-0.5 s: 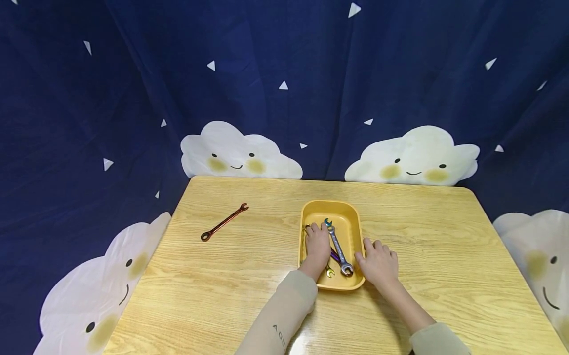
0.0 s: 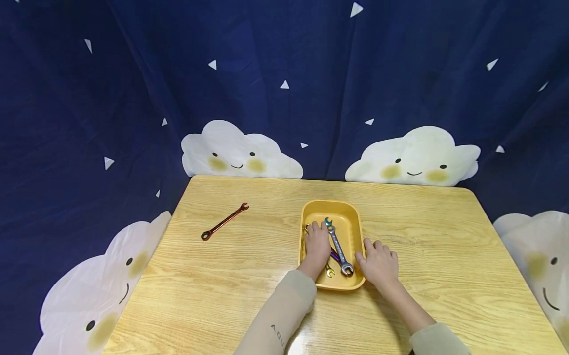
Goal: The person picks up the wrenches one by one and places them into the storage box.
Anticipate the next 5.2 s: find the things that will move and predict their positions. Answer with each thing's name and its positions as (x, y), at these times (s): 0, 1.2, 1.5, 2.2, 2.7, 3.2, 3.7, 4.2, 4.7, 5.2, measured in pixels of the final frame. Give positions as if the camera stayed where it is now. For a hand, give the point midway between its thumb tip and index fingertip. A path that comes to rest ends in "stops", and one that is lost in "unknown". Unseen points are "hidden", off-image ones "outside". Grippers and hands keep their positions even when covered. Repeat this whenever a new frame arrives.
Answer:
left hand: (325, 229) (329, 219) (323, 217) (298, 208) (276, 209) (258, 211) (246, 210) stops

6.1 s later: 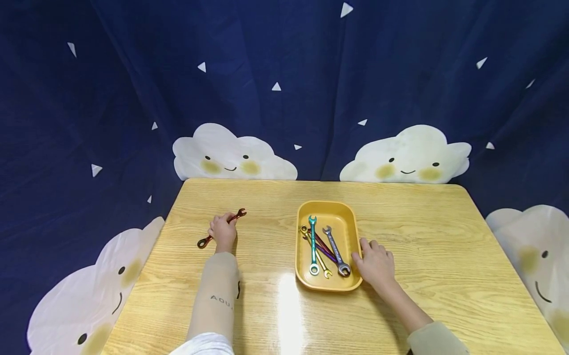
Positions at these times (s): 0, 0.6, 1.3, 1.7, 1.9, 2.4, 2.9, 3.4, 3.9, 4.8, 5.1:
red combination wrench: (222, 228) (223, 230) (224, 230) (224, 231) (225, 232) (234, 230) (240, 227) (249, 223) (260, 221) (281, 220) (287, 221)
left hand: (239, 217) (239, 217) (239, 217) (239, 218) (239, 218) (246, 215) (253, 213) (262, 209) (274, 207) (295, 206) (302, 207)

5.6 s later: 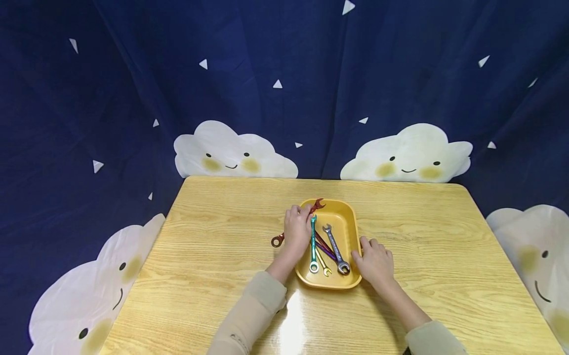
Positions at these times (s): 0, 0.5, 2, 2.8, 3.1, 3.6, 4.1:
red combination wrench: (298, 222) (309, 225) (326, 239) (325, 243) stops
left hand: (315, 210) (327, 213) (340, 227) (338, 234) stops

